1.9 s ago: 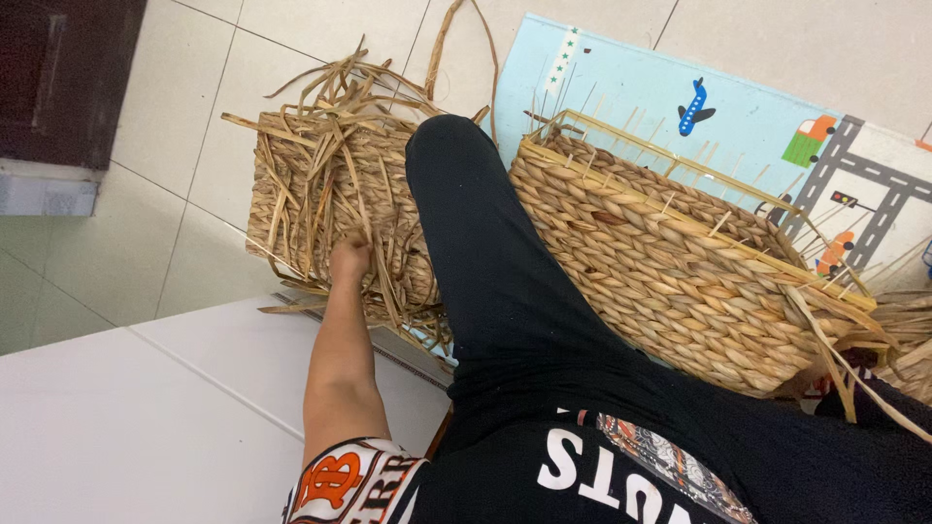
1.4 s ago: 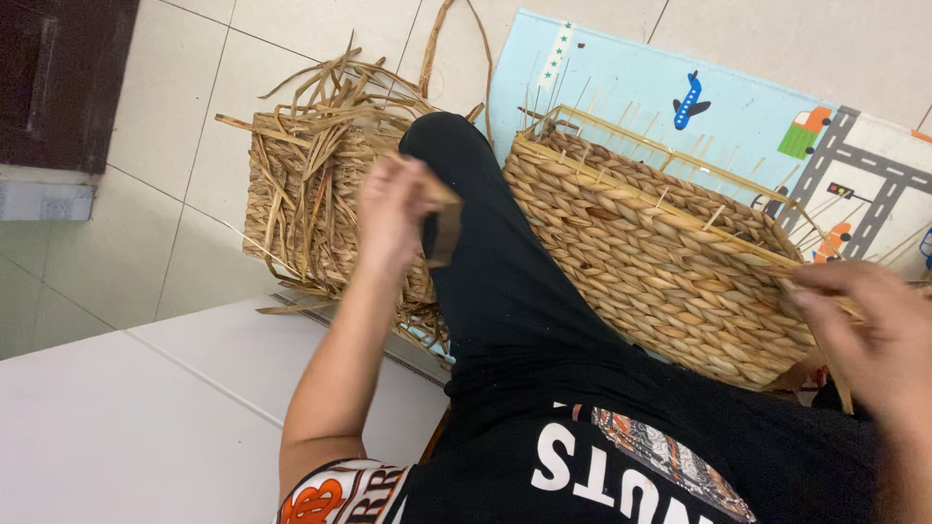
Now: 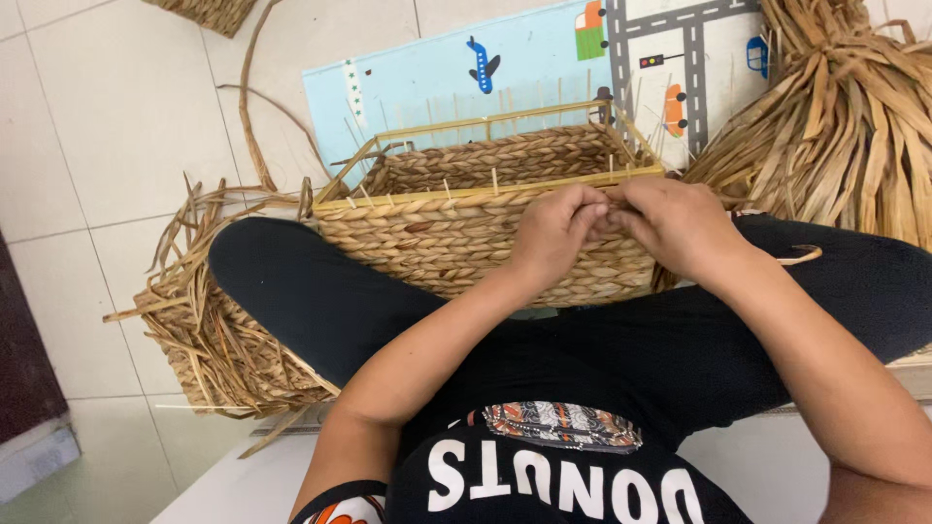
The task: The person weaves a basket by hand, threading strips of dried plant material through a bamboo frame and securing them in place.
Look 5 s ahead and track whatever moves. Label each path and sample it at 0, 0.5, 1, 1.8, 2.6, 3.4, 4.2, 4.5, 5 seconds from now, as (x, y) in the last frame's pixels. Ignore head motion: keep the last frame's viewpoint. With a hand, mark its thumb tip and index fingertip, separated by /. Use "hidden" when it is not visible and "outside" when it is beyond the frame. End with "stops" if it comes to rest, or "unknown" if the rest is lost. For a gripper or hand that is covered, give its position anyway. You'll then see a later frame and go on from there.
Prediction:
dried plant strip: (619, 208) (664, 199) (680, 197) (683, 182) (678, 194) (682, 183) (665, 192) (738, 163) (642, 172)
left hand: (602, 208)/(604, 210) (577, 209)/(578, 203) (570, 191)/(575, 177) (590, 196)/(589, 191) (594, 194)/(592, 192) (598, 202)/(603, 191) (602, 196)/(602, 183) (601, 200)/(602, 189) (598, 197)/(612, 187)
right hand: (609, 227)/(613, 200) (621, 195)/(619, 186) (609, 200)/(607, 195) (612, 183)/(615, 179) (642, 197)/(643, 193) (642, 190)/(648, 189) (627, 239)/(631, 239) (652, 184)/(644, 176) (649, 193)/(648, 177)

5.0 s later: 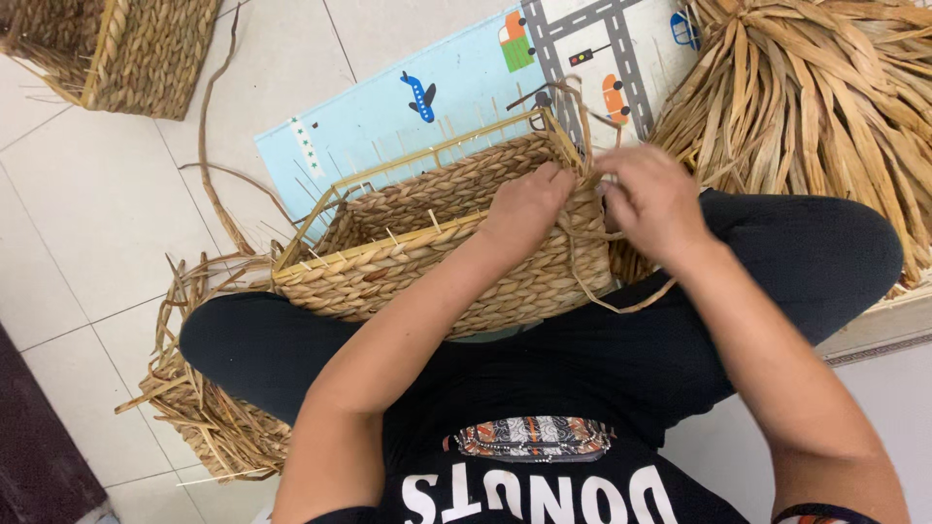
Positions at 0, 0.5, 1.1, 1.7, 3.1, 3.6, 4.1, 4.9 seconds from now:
dried plant strip: (590, 167) (574, 161) (640, 187) (606, 172) (595, 294) (602, 288) (613, 279) (595, 228)
left hand: (553, 199)/(565, 186) (560, 194)/(557, 191) (559, 198)/(566, 180) (570, 185)/(562, 186) (558, 189)/(557, 191) (557, 192)/(564, 193) (548, 189)/(528, 197) (534, 184)/(528, 192)
right hand: (599, 188)/(594, 173) (596, 195)/(595, 196) (574, 242)/(592, 221) (616, 185)/(629, 178) (581, 219)/(576, 197) (577, 215)/(569, 201) (580, 223)/(582, 199) (602, 189)/(588, 180)

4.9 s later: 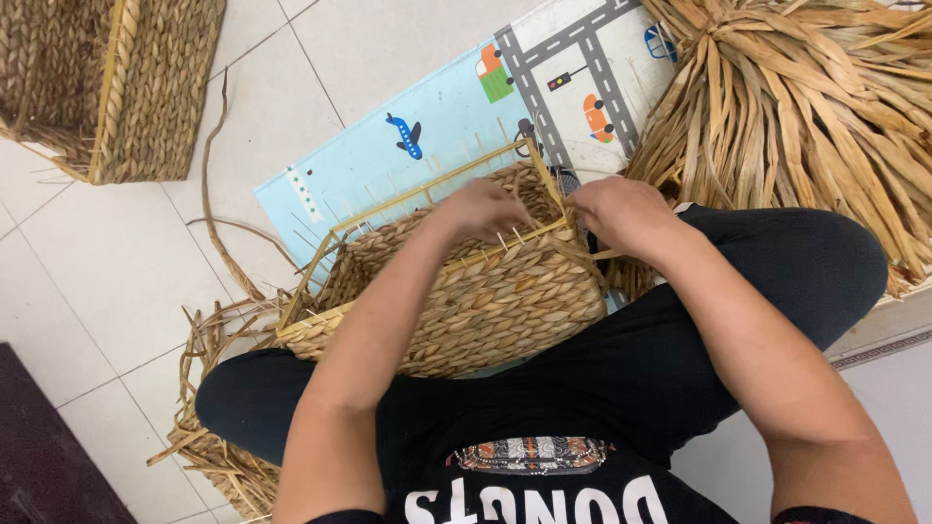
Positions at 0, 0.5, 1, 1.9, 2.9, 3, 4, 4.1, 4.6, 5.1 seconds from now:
woven basket with bamboo frame: (444, 269) (446, 268) (444, 268) (446, 270) (480, 273) (463, 292) (420, 248) (410, 257) (408, 269) (406, 271)
dried plant strip: (582, 250) (587, 251) (580, 249) (638, 193) (537, 297) (490, 311) (398, 318) (390, 324) (386, 346) (400, 295)
left hand: (520, 211)/(515, 219) (552, 216)/(551, 209) (538, 193)/(536, 190) (582, 214)/(578, 209) (434, 352)/(427, 334) (399, 380)/(386, 356) (322, 316)/(315, 312) (318, 318)/(311, 313) (311, 325)/(304, 315) (344, 303)/(332, 301)
right hand: (585, 214)/(571, 205) (589, 223)/(579, 218) (577, 238)/(585, 223) (642, 185)/(678, 178) (607, 136)/(586, 127) (520, 105)/(523, 69) (530, 116)/(536, 115) (528, 145)/(540, 122) (339, 314)/(337, 299) (435, 267)/(432, 231)

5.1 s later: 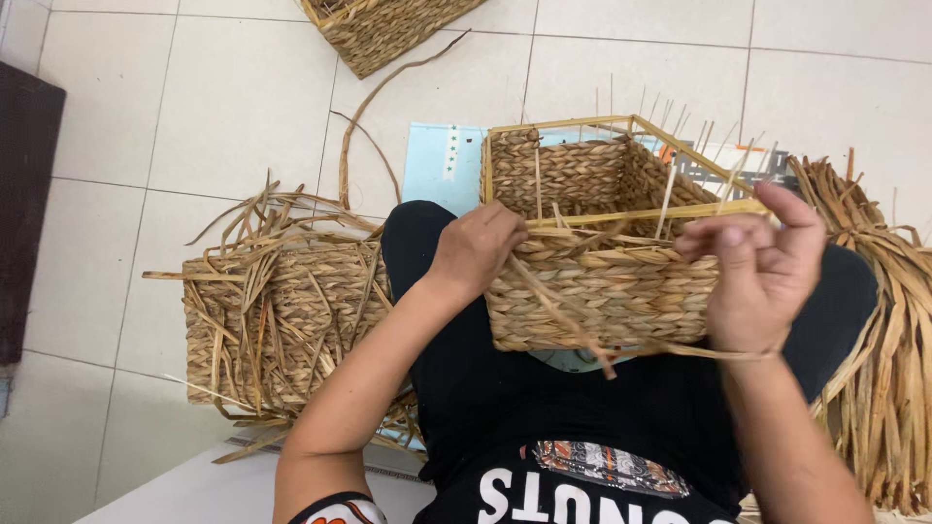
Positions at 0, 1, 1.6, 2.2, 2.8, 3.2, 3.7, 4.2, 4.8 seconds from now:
woven basket with bamboo frame: (604, 240) (622, 242) stops
dried plant strip: (626, 247) (680, 286) (567, 248) (634, 271) (577, 250) (590, 242) (579, 232) (653, 218) (641, 223)
left hand: (522, 234)/(518, 226) (523, 222)/(509, 225) (541, 242)/(545, 232) (547, 246)/(546, 235) (549, 233)/(546, 229) (554, 222)/(555, 218) (566, 249)/(564, 239) (563, 237)/(560, 232) (566, 243)/(561, 233)
right hand: (734, 231)/(753, 205) (563, 259)/(583, 263) (598, 262)/(594, 250) (558, 242)/(558, 224) (588, 235)/(598, 212) (607, 238)/(604, 230) (604, 238)/(603, 222) (577, 277)/(587, 275) (575, 228)/(582, 219)

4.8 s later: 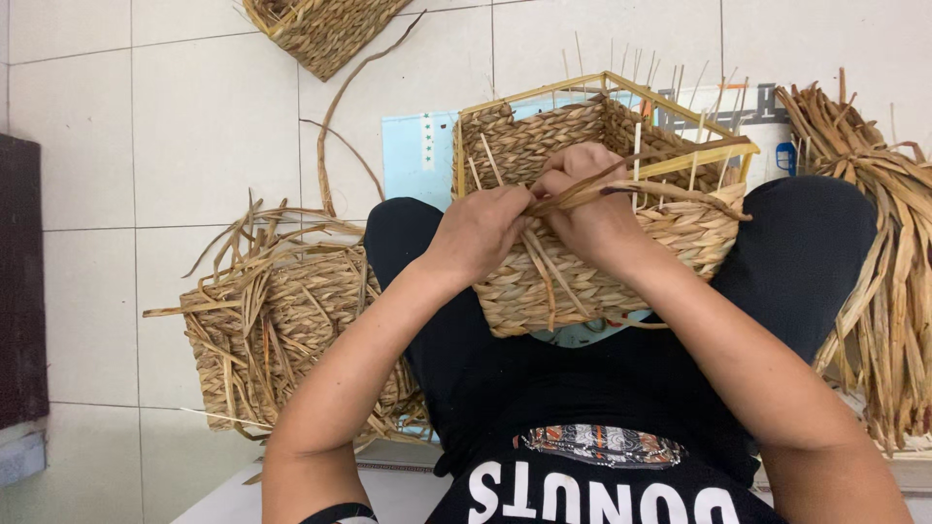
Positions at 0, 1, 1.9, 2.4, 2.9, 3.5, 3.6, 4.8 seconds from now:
dried plant strip: (604, 186) (567, 265) (548, 252) (570, 191) (573, 279) (590, 300) (595, 303) (594, 325)
left hand: (532, 219)/(524, 210) (539, 213)/(537, 203) (534, 203)/(536, 200) (546, 209)/(540, 207) (541, 212)/(541, 201) (538, 210)/(542, 203) (539, 212)/(542, 205) (534, 227)/(537, 231)
right hand: (539, 202)/(545, 192) (563, 225)/(558, 213) (546, 260)/(575, 243) (593, 198)/(596, 189) (572, 228)/(568, 220) (557, 217)/(572, 193) (548, 226)/(562, 204) (545, 242)/(541, 225)

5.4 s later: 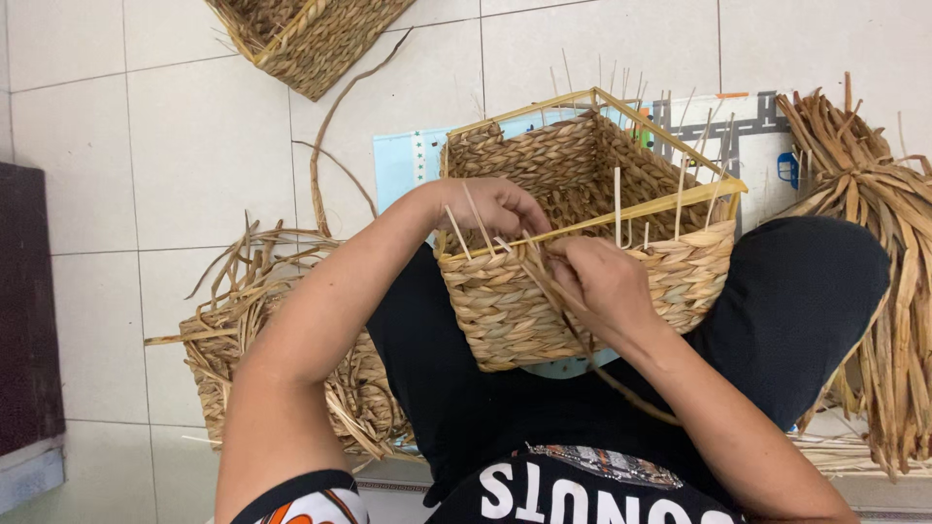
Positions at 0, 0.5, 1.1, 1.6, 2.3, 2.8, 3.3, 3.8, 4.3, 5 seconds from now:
dried plant strip: (580, 335) (590, 355) (596, 358) (608, 363) (624, 365) (505, 394) (512, 383) (520, 385) (524, 391) (529, 395)
left hand: (509, 228)/(534, 235) (542, 242)/(546, 239) (557, 242)/(537, 244) (586, 216)/(574, 228) (557, 302)/(574, 287) (537, 307)/(551, 288) (567, 241)/(561, 234) (558, 259)/(559, 240) (542, 265)/(552, 246) (538, 274)/(551, 270)
right hand: (553, 263)/(551, 254) (577, 267)/(576, 257) (575, 278)/(581, 270) (581, 268)/(583, 254) (581, 271)/(603, 262) (583, 261)/(591, 255) (583, 280)/(587, 271) (575, 290)/(574, 277) (559, 274)/(570, 278) (562, 283)/(570, 279)

